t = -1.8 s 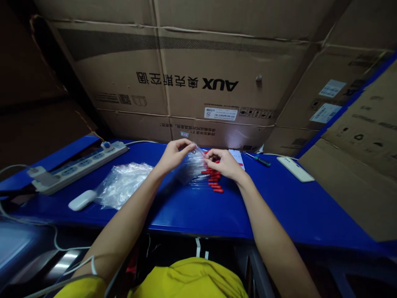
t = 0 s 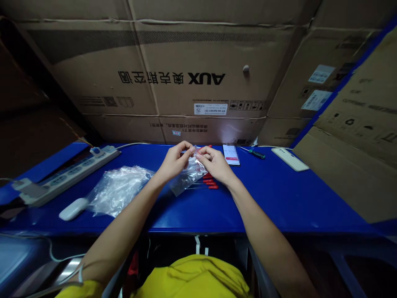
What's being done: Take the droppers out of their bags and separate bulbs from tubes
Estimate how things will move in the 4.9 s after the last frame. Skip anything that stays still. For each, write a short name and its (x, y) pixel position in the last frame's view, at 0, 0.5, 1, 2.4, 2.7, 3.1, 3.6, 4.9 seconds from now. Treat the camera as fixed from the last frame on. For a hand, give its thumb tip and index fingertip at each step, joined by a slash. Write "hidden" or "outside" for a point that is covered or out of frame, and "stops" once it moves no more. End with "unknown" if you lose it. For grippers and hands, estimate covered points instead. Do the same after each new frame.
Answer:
clear zip bag: (188, 174) (156, 182) (135, 183) (124, 185) stops
left hand: (197, 149)/(192, 153) (159, 153)/(157, 158) (150, 181)/(143, 167) (200, 153)/(204, 150) (196, 156)/(199, 155) (199, 160)/(200, 159) (202, 161)/(203, 160) (195, 173)/(196, 174)
right hand: (194, 155)/(198, 158) (191, 156)/(183, 159) (220, 142)/(215, 145) (204, 157)/(201, 159) (204, 157)/(202, 156) (207, 162)/(207, 160) (211, 154)/(211, 153) (205, 169)/(202, 167)

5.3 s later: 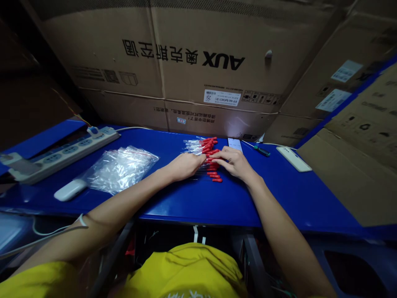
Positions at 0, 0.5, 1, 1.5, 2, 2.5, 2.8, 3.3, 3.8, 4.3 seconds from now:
red rubber bulb: (212, 157) (245, 146) (231, 168) hidden hidden hidden hidden hidden hidden hidden
clear dropper tube: (201, 158) (192, 153) (198, 163) hidden hidden hidden hidden hidden hidden hidden
left hand: (201, 164)/(200, 165) (193, 157)/(191, 159) (201, 165)/(202, 163) (203, 168)/(202, 167) (205, 185)/(202, 184) (207, 185)/(201, 180) (209, 186)/(203, 182) (211, 178)/(208, 171) (207, 167)/(205, 167) (199, 168)/(202, 169)
right hand: (214, 160)/(209, 159) (243, 147)/(241, 146) (228, 170)/(225, 169) (217, 174)/(218, 171) (220, 179)/(215, 176) (218, 177)/(215, 178) (218, 178)/(215, 179) (215, 173)/(214, 173) (211, 169)/(208, 163) (212, 167)/(209, 166)

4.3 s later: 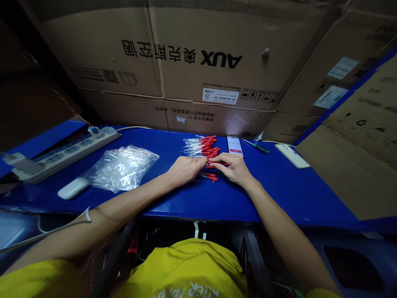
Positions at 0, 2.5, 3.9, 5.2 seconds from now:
left hand: (199, 165)/(201, 167) (211, 177)/(208, 174) (200, 164)/(199, 165) (201, 165)/(199, 167)

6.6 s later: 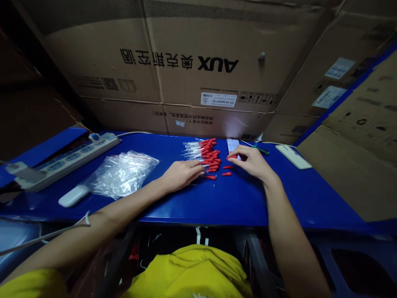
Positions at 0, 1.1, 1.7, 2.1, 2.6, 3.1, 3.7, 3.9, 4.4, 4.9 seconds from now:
red rubber bulb: (232, 157) hidden hidden hidden hidden hidden hidden (228, 168) stops
red rubber bulb: (212, 177) (210, 178) (212, 175) (213, 169) (210, 167) (212, 162) (215, 160) (243, 149) (226, 167) (226, 170)
clear dropper tube: hidden hidden hidden (203, 169) (200, 166) (201, 162) (202, 162) (188, 155) (202, 170) hidden
left hand: (201, 173)/(200, 174) (205, 183)/(203, 182) (209, 198)/(208, 187) (207, 180)/(207, 174) (201, 168)/(200, 169) (202, 165)/(201, 167) (195, 165)/(196, 166) (189, 159)/(189, 162) (207, 182)/(208, 178) (205, 179)/(203, 179)
right hand: (231, 160)/(230, 160) (216, 178)/(216, 175) (216, 177)/(214, 176) (217, 173)/(216, 171) (208, 171)/(205, 166) (210, 165)/(207, 164) (219, 160)/(216, 161) (236, 150)/(236, 150) (220, 168)/(221, 168) (222, 170)/(223, 171)

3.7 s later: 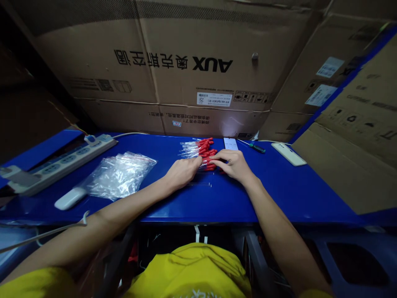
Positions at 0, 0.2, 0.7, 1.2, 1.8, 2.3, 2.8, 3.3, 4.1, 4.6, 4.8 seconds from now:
red rubber bulb: (212, 158) (239, 148) (223, 165) (223, 168) hidden hidden hidden hidden hidden hidden hidden
red rubber bulb: hidden hidden hidden hidden hidden hidden (209, 160) (210, 159) (212, 158) (238, 146) (234, 149)
clear dropper tube: (199, 161) (185, 154) (200, 169) hidden hidden hidden hidden hidden hidden hidden hidden
clear dropper tube: hidden hidden hidden hidden hidden hidden (199, 160) (199, 160) (199, 159) (184, 153) (192, 154)
left hand: (193, 164)/(194, 165) (186, 159)/(186, 161) (204, 181)/(205, 177) (203, 177)/(201, 178) (199, 164)/(198, 164) (205, 166)/(205, 161) (205, 163)/(205, 161) (199, 163)/(201, 166) (199, 162)/(202, 167) (185, 156)/(188, 161) (193, 157)/(194, 160)
right hand: (216, 159)/(213, 160) (233, 148)/(232, 149) (218, 167)/(219, 166) (219, 169)/(221, 169) (213, 164)/(213, 161) (213, 162)/(212, 161) (208, 162)/(207, 161) (208, 162)/(207, 162) (211, 160)/(210, 162) (232, 149)/(232, 150) (235, 150)/(235, 150)

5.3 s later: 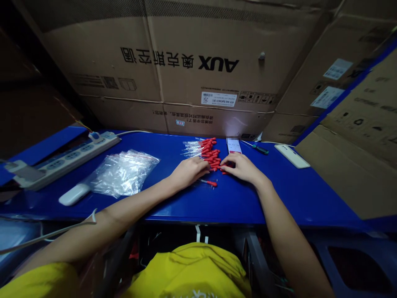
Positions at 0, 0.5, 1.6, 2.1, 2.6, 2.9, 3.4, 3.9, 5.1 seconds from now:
red rubber bulb: hidden hidden (212, 165) (213, 163) (245, 149) (225, 170) (226, 168) hidden hidden
clear dropper tube: hidden hidden (202, 165) (201, 163) (189, 157) (202, 166) hidden hidden hidden
left hand: (209, 171)/(208, 170) (209, 174)/(207, 174) (202, 169)/(203, 170) (200, 167)/(203, 170) (193, 158)/(192, 161) (208, 172)/(212, 167) (208, 172)/(205, 172) (213, 190)/(212, 179) (207, 186)/(214, 176)
right hand: (221, 168)/(220, 167) (217, 167)/(219, 169) (210, 168)/(209, 167) (213, 165)/(212, 166) (243, 150)/(242, 150) (223, 174)/(223, 172) (220, 173)/(223, 172) (214, 171)/(214, 169) (217, 164)/(217, 164)

